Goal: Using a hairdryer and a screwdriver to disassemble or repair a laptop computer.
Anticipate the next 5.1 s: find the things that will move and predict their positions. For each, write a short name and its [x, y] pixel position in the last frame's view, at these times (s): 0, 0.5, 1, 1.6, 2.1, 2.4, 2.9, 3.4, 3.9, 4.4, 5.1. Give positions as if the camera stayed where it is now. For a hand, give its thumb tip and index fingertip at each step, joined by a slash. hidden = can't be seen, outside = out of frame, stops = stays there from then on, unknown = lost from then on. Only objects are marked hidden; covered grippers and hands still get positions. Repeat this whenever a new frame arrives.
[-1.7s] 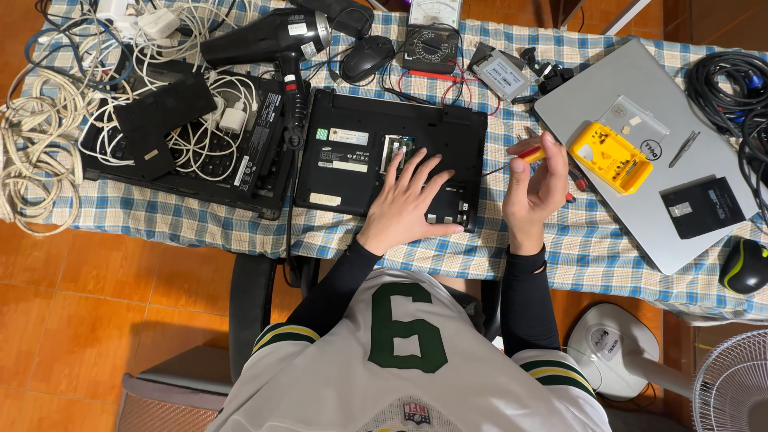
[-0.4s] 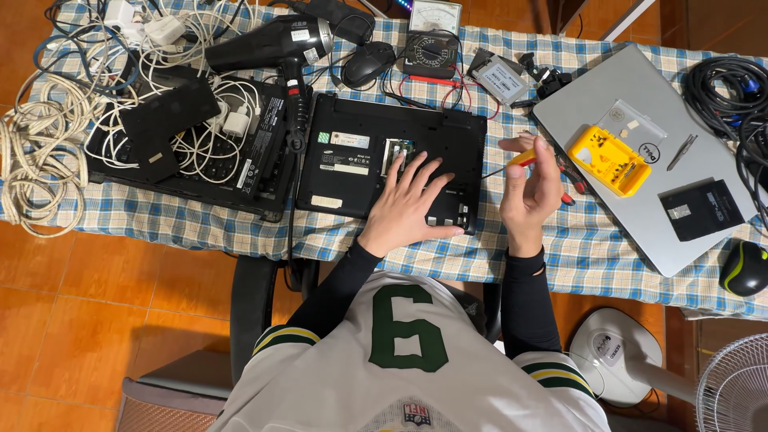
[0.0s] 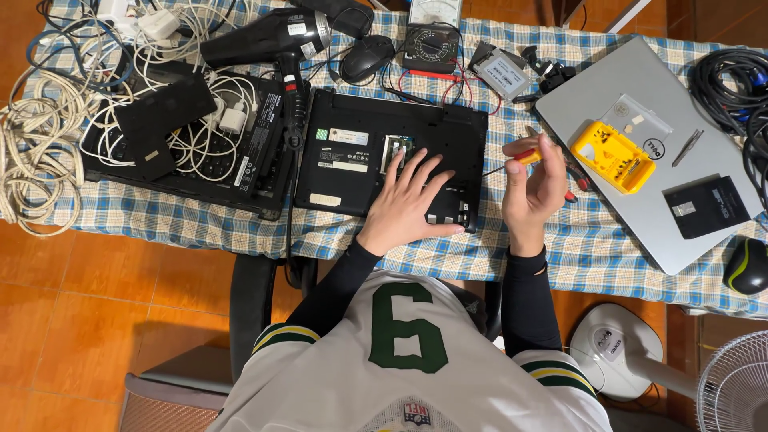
right hand: [508, 160]/[540, 135] [495, 163]/[528, 140] [507, 164]/[534, 139] [505, 162]/[535, 138] [497, 165]/[529, 147] [504, 163]/[532, 145] [507, 163]/[534, 143] [508, 164]/[535, 144] [510, 164]/[538, 143] [499, 168]/[526, 144] [509, 168]/[528, 144]

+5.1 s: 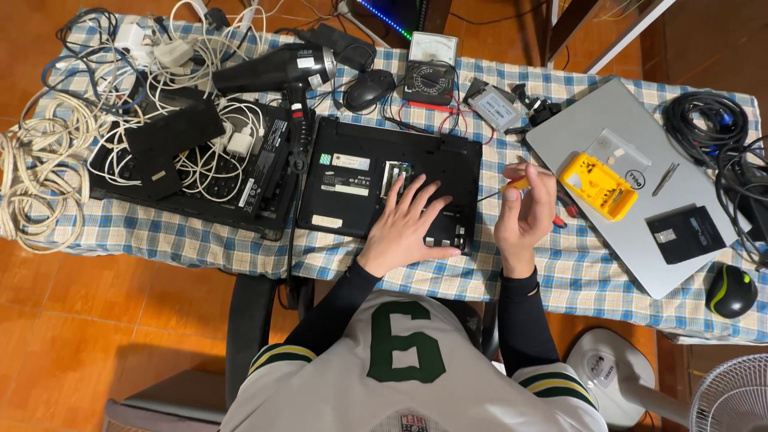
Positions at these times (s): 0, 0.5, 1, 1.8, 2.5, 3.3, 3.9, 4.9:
left hand: [457, 253]/[445, 196] [458, 255]/[445, 191] [458, 254]/[445, 191] [459, 253]/[445, 190] [459, 253]/[445, 190] [459, 253]/[445, 191] [458, 253]/[444, 190] [459, 253]/[439, 176]

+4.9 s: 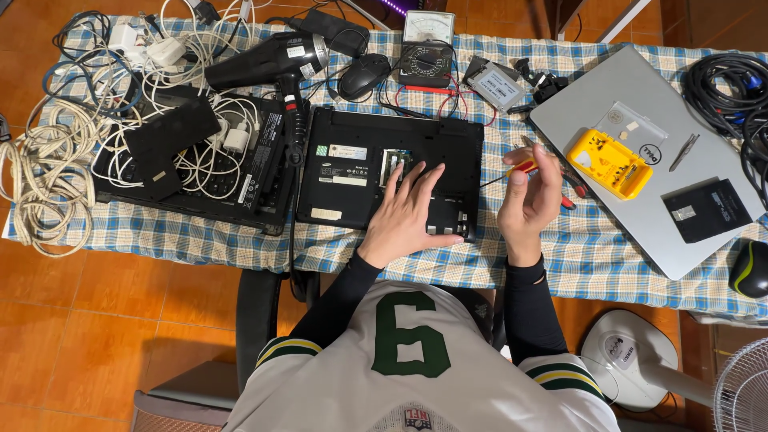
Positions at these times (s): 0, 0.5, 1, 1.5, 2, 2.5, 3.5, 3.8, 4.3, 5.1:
right hand: [513, 172]/[532, 146] [501, 173]/[526, 153] [496, 174]/[524, 151] [508, 174]/[533, 149] [499, 173]/[526, 156] stops

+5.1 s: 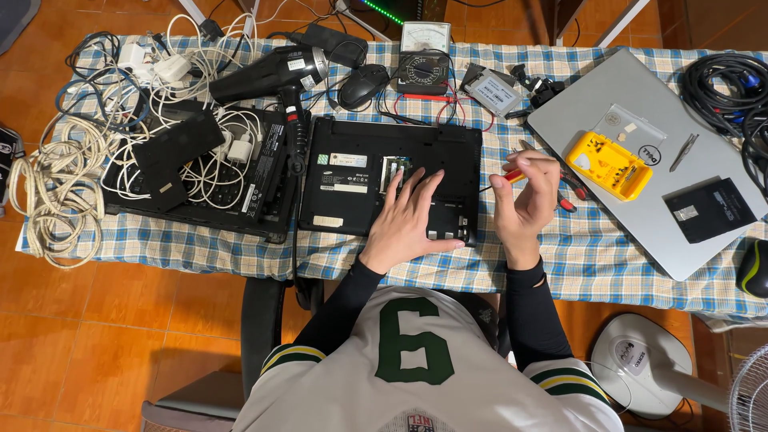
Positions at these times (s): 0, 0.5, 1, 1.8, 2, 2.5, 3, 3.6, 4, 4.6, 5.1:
red and yellow screwdriver: [510, 176] [509, 176] [518, 167] [527, 154] [527, 149] [515, 144] [512, 149] [510, 148] [507, 147] [498, 148] [490, 154]
left hand: [461, 249]/[437, 173] [462, 249]/[437, 172] [462, 248]/[435, 169] [467, 248]/[436, 178] [468, 245]/[439, 185] [462, 243]/[433, 178] [453, 246]/[429, 179] [451, 245]/[423, 183] [380, 196]/[358, 171] stops
right hand: [490, 175]/[516, 158] [495, 177]/[520, 153] [512, 170]/[530, 142] [526, 152]/[538, 130] [535, 145]/[545, 119] [522, 139]/[537, 111] [509, 144]/[531, 112] [504, 146]/[529, 108] [505, 149]/[524, 111] [504, 146]/[520, 107] [487, 154]/[509, 119]

